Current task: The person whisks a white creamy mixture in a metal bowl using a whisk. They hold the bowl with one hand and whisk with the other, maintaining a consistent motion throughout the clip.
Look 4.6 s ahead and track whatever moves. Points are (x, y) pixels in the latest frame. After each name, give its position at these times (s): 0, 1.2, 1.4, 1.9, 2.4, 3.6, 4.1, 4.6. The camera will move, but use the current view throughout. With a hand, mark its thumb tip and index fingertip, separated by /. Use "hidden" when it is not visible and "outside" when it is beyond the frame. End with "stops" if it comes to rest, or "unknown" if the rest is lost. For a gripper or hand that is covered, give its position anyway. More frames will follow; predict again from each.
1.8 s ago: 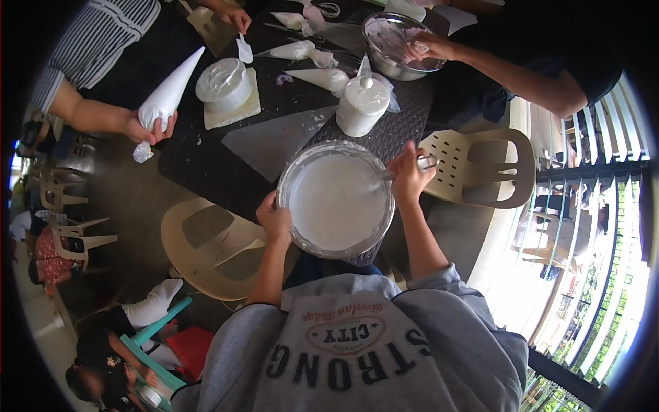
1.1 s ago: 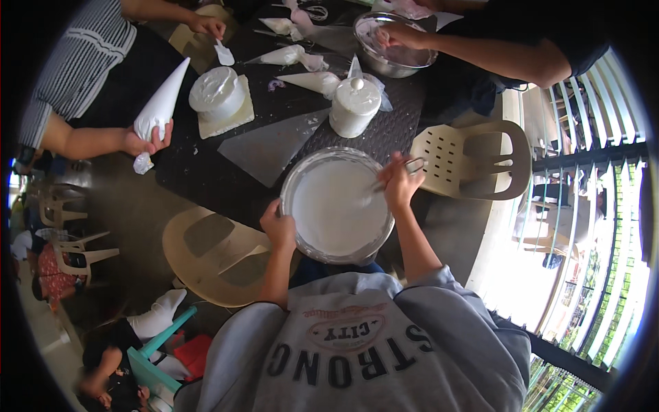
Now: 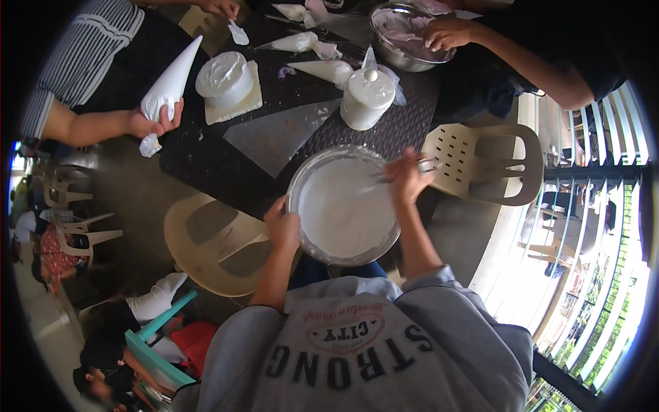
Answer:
metal mixing bowl of white cream: (343, 205) (344, 196) (345, 193) (351, 187) (348, 186) (330, 191) (336, 195) (335, 196)
metal wire whisk: (391, 175) (390, 182) (385, 191) (377, 189) (381, 179) (374, 188) (362, 202) (361, 198)
left hand: (291, 217)/(289, 195) (295, 203)/(293, 180) (297, 201)/(294, 180) (298, 201)/(295, 181) (299, 199)/(295, 179) (284, 205)/(280, 187) (287, 208)/(284, 187) (286, 211)/(281, 185)
right hand: (396, 152)/(398, 166) (400, 151)/(407, 163) (402, 162)/(408, 174) (395, 168)/(400, 182) (388, 163)/(393, 175) (380, 165)/(386, 177) stops

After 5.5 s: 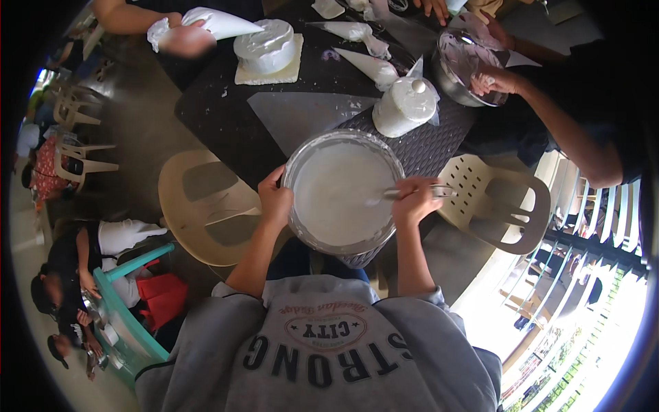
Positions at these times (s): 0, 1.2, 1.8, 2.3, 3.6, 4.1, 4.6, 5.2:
metal wire whisk: (396, 194) (405, 185) (405, 187) (408, 198) (412, 199) (398, 208) (394, 207) (419, 191)
left hand: (292, 189)/(298, 161) (289, 190)/(291, 169) (293, 195)/(298, 173) (297, 192)/(302, 170) (302, 191)/(311, 163) (300, 183)/(309, 154) (296, 185)/(301, 158) (305, 188)/(311, 159)
right hand: (419, 180)/(420, 186) (417, 179)/(416, 181) (410, 186)/(412, 190) (424, 184)/(426, 197) (429, 187)/(432, 197) (428, 192)/(428, 202) (424, 192)/(425, 202) (437, 187)/(436, 195)

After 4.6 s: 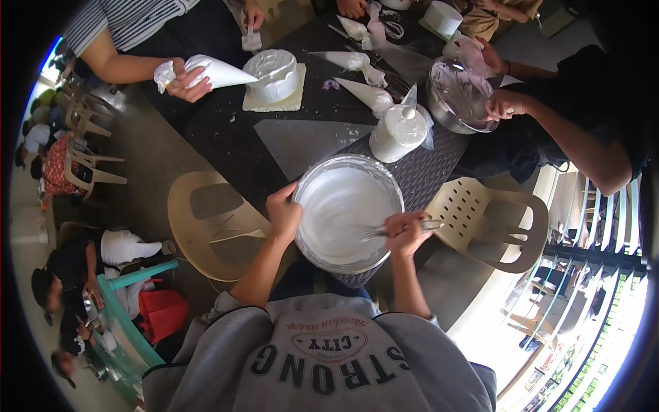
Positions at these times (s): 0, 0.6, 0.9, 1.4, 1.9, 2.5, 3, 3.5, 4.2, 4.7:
metal mixing bowl of white cream: (348, 213) (354, 218) (361, 214) (354, 220) (351, 222) (356, 221) (353, 229) stops
metal wire whisk: (389, 229) (413, 213) (406, 210) (407, 212) (410, 216) (389, 216) (386, 225) (391, 224) (397, 204) (384, 201)
left hand: (298, 208)/(303, 182) (306, 211)/(312, 183) (311, 209)/(317, 180) (307, 215)/(312, 188) (305, 215)/(311, 191) (305, 209)/(313, 184) (304, 212)/(312, 187) (302, 213)/(311, 188) (307, 216)/(314, 194) (304, 219)/(309, 195)
right hand: (418, 213)/(419, 223) (431, 208)/(429, 216) (424, 209)/(425, 217) (419, 215)/(420, 222) (428, 214)/(429, 224) (414, 215)/(421, 224) (416, 224)/(419, 231) (423, 217)/(419, 225) (413, 213)/(412, 219) (416, 197)/(415, 196)

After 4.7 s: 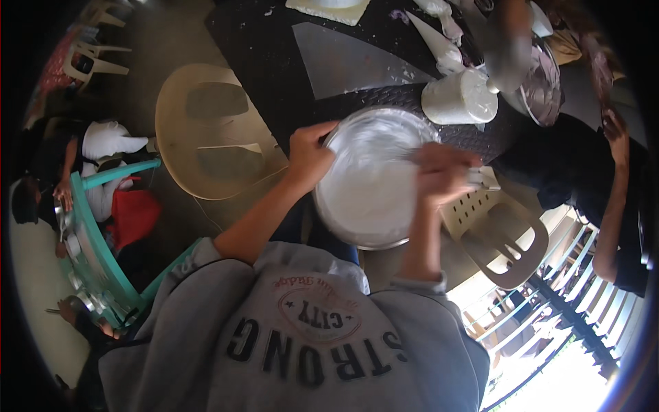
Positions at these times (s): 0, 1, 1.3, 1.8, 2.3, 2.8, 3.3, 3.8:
metal wire whisk: (422, 160) (424, 177) (393, 192) (396, 203) (390, 210) (382, 200) stops
left hand: (319, 146)/(335, 120) (316, 149)/(332, 119) (316, 147)/(328, 120) (317, 155)/(329, 129) (316, 157)/(314, 121) (316, 164)/(324, 130) (316, 161)/(324, 137) (318, 160)/(326, 139)
right hand: (458, 172)/(458, 170) (419, 194)/(412, 185) (410, 199)/(406, 189) (394, 199)/(396, 201) (389, 205)/(395, 212) (376, 196)/(382, 202) (383, 198)/(389, 205) (385, 198)/(392, 206)

